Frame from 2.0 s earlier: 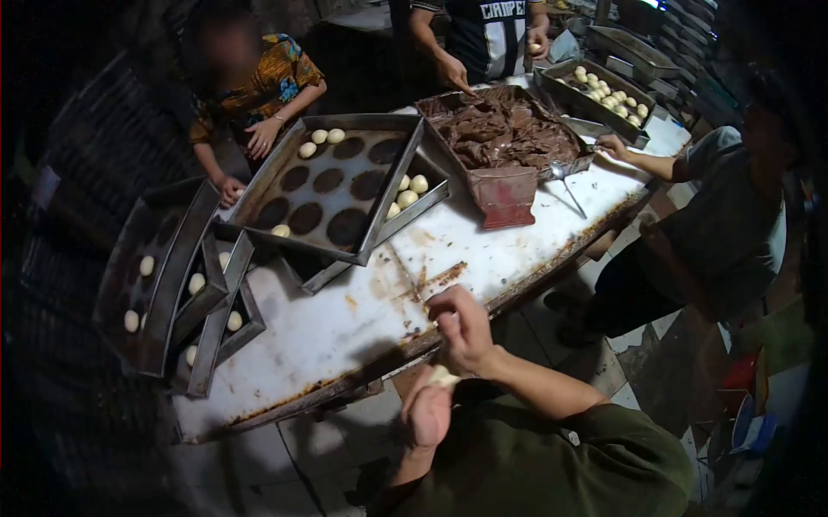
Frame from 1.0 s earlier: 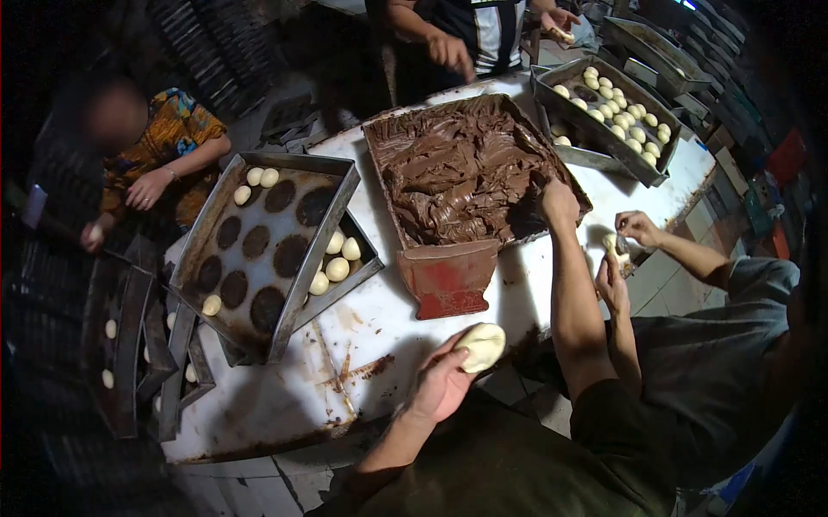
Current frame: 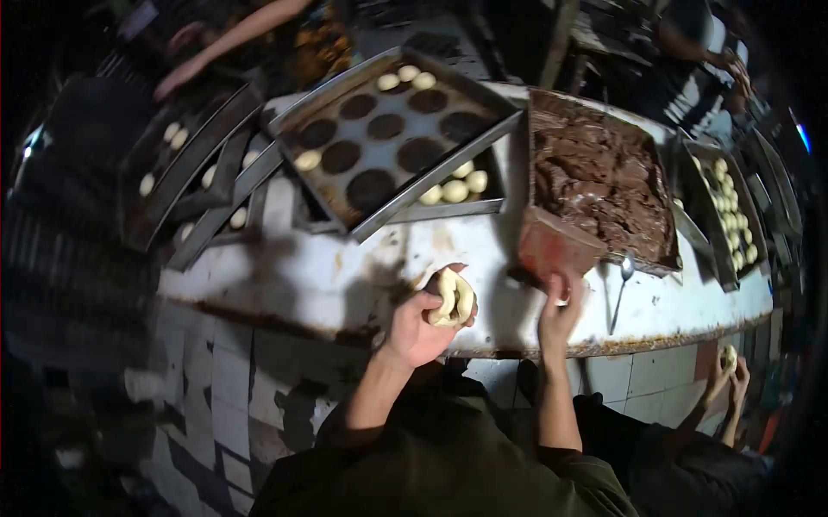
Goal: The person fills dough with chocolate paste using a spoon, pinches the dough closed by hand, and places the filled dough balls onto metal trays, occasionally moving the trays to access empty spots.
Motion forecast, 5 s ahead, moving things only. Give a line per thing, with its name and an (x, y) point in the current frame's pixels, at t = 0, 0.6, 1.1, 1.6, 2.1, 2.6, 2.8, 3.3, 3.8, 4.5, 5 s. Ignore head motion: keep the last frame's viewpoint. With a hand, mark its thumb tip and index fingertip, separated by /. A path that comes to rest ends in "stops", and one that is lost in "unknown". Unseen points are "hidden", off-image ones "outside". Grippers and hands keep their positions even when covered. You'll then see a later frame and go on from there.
pale dough ball: (449, 297) (224, 409) (176, 370) (166, 289) (126, 262) (106, 189) (118, 181) (146, 166) stops
pale dough ball: (308, 160) (308, 160) (308, 160) (308, 160) hidden hidden hidden hidden hidden (310, 326) (444, 371)
left hand: (434, 299)/(461, 263) (214, 401)/(211, 386) (164, 362)/(162, 351) (156, 278)/(161, 268) (118, 257)/(122, 243) (85, 251)/(98, 222) (87, 264)/(101, 239) (109, 286)/(119, 263) (150, 299)/(166, 278) (258, 331)/(272, 316) (418, 374)/(447, 361)
right hand: (556, 279)/(554, 268) (225, 414)/(223, 402) (184, 377)/(180, 369) (174, 300)/(167, 287) (124, 252)/(120, 246) (106, 194)/(102, 181) (155, 160)/(152, 153) (114, 159)/(117, 148) (325, 149)/(327, 147) (228, 391)/(237, 384) (571, 293)/(594, 292)

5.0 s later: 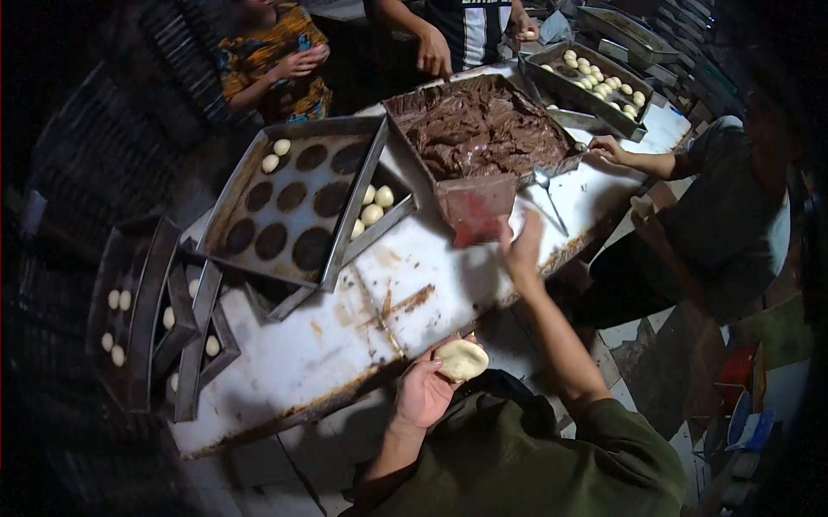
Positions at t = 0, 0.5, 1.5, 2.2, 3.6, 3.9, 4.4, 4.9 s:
metal spoon: (550, 196) (526, 197) (465, 201) (532, 205) stops
pale dough ball: (461, 359) (510, 254) (401, 216) (390, 395) (221, 423) (207, 407) (165, 419) (145, 428)
left hand: (435, 355)/(451, 331) (513, 259)/(496, 232) (365, 208)/(385, 192) (370, 392)/(353, 363) (189, 430)/(187, 417) (174, 415)/(165, 401) (127, 438)/(129, 421) (104, 447)/(101, 415)
right hand: (507, 219)/(522, 205) (508, 190)/(500, 159) (499, 207)/(477, 182) (369, 376)/(370, 379) (218, 438)/(204, 430) (200, 429)/(190, 420) (144, 447)/(136, 444) (124, 449)/(106, 441)

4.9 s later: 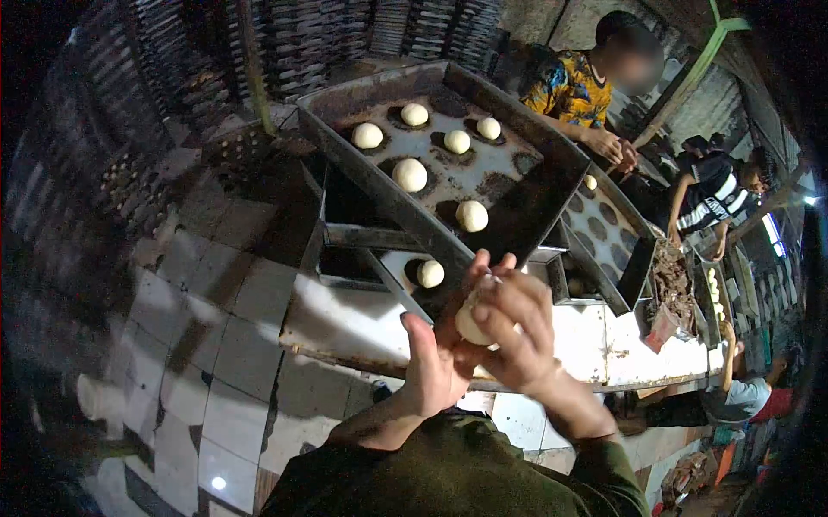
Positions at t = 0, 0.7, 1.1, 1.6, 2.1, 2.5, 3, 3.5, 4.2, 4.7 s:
metal spoon: (674, 345) (674, 345) (674, 345) (674, 345) (674, 345) (676, 336) (676, 329) (676, 321) (670, 348) (670, 348)
pale dough ball: (476, 321) (507, 180) stops
pale dough ball: (590, 182) (590, 182) (590, 182) (648, 193) (642, 402) (647, 392) (691, 353) (692, 317) (672, 363) (594, 451)
left hand: (389, 301)/(482, 252) (513, 375)/(540, 323) (525, 360)/(527, 350) (596, 340)/(591, 318) (637, 401)/(641, 388) (648, 394)/(647, 383) (688, 357)/(687, 349) (684, 312)/(685, 311) (667, 366)/(663, 341) (575, 443)/(576, 423)
right hand: (463, 339)/(477, 308) (526, 146)/(526, 145) (596, 183)/(604, 184) (638, 206)/(644, 202) (663, 363)/(666, 359) (676, 342)/(681, 340) (694, 318)/(696, 314) (689, 328)/(693, 320) (668, 341)/(658, 344) (597, 461)/(597, 448)

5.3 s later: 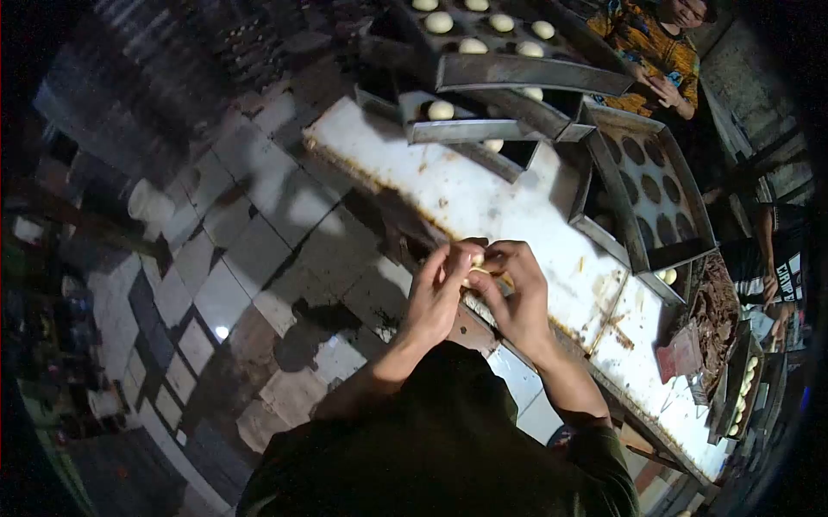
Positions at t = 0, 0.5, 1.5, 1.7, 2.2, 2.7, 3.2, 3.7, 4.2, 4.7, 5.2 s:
metal baking tray with dark circles: (647, 187) (647, 187) (647, 187) (647, 187) (647, 187) (647, 187) (641, 199) (715, 252) (545, 17) (497, 16) (485, 0)
pale dough ball: (472, 265) (537, 195) (399, 22) (430, 0) outside (574, 68) (579, 61) stops
pale dough ball: hidden hidden hidden hidden hidden hidden hidden (651, 150) (628, 175) (614, 190) (604, 201)
left hand: (462, 253)/(471, 247) (541, 187)/(555, 173) outside outside outside (306, 88)/(380, 72) (576, 195)/(594, 200) (597, 205)/(613, 207) outside outside (460, 179)/(472, 189)
right hand: (473, 276)/(485, 261) (550, 182)/(560, 177) (392, 19)/(408, 11) (388, 16)/outside outside (569, 54)/(573, 55) (657, 264)/(662, 268) (713, 362)/(713, 354) (641, 104)/(646, 83) (602, 40)/(600, 39) (616, 193)/(625, 195)

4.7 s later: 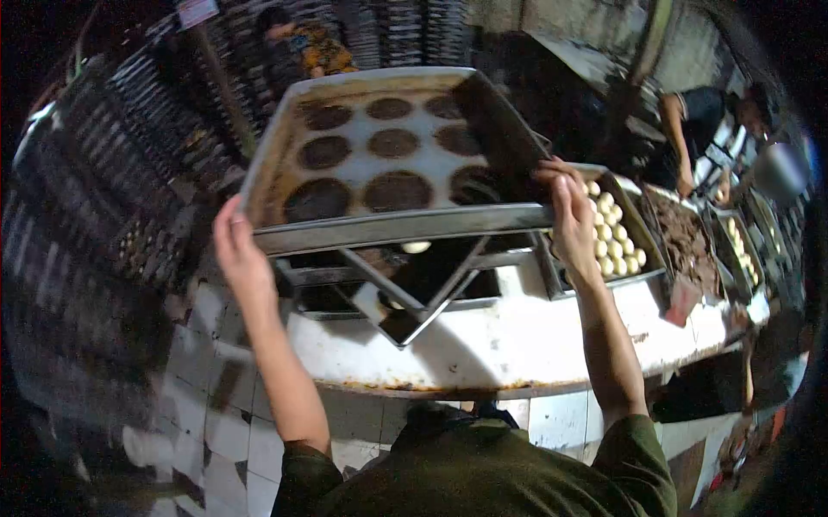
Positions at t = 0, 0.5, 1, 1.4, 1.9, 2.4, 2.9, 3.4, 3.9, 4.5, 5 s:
metal baking tray with dark circles: (392, 155) (376, 145) stops
pale dough ball: (572, 248) (560, 250) (579, 394) (653, 402) (677, 346) (704, 319) (716, 282) (699, 316) (642, 412) (587, 446) (549, 401)
left hand: (236, 210)/(237, 192) (486, 379)/(496, 374) (584, 393)/(588, 379) (660, 409)/(661, 391) (687, 351)/(683, 338) (709, 310)/(706, 308) (718, 276)/(720, 274) (708, 314)/(696, 294) (646, 413)/(640, 395) (591, 453)/(584, 438) (567, 405)/(554, 381)
right hand: (555, 176)/(543, 165) (569, 241)/(574, 235) (606, 396)/(607, 390) (680, 353)/(678, 351) (708, 318)/(711, 309) (717, 274)/(715, 271) (714, 305)/(718, 291) (709, 298)/(705, 297) (658, 412)/(660, 406) (592, 448)/(593, 437) (559, 408)/(563, 392)

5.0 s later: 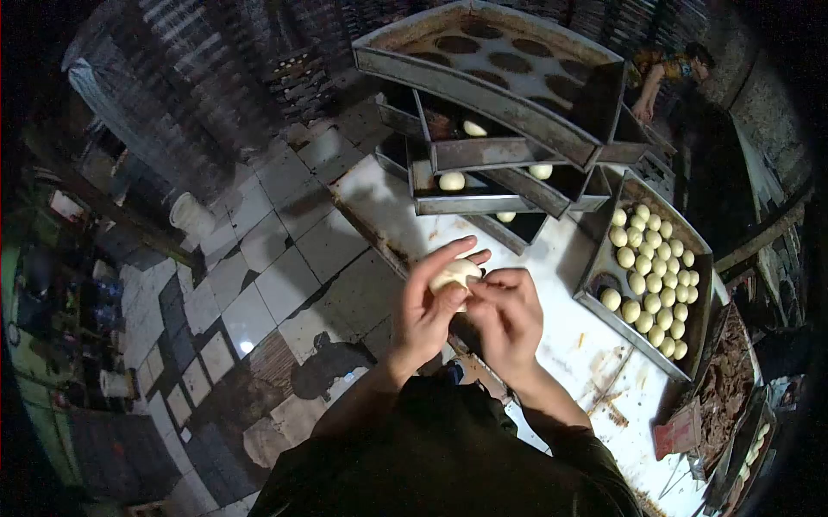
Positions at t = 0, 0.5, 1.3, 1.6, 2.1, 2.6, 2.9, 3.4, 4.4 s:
metal spoon: (683, 474) (683, 474) (683, 474) (683, 474) (683, 474) (683, 474) (683, 474) (689, 468) (716, 435)
pale dough ball: (455, 279) (432, 171) (487, 74) stops
pale dough ball: (625, 257) (625, 257) hidden hidden (630, 281) (601, 380) (559, 462) (642, 455) (711, 420)
left hand: (460, 286)/(469, 256) (415, 170)/(445, 159) (324, 118)/(388, 110) (379, 174)/(457, 184) (568, 320)/(581, 322) (562, 407)/(576, 394) (568, 468)/(588, 454) (652, 469)/(661, 451) (727, 412)/(727, 416)
right hand: (460, 304)/(473, 283) (428, 209)/(436, 190) (489, 81)/(491, 71) (489, 43)/(500, 44) (635, 277)/(647, 273) (586, 418)/(593, 421) (639, 445)/(632, 445) (689, 472)/(694, 470) (706, 444)/(720, 434)

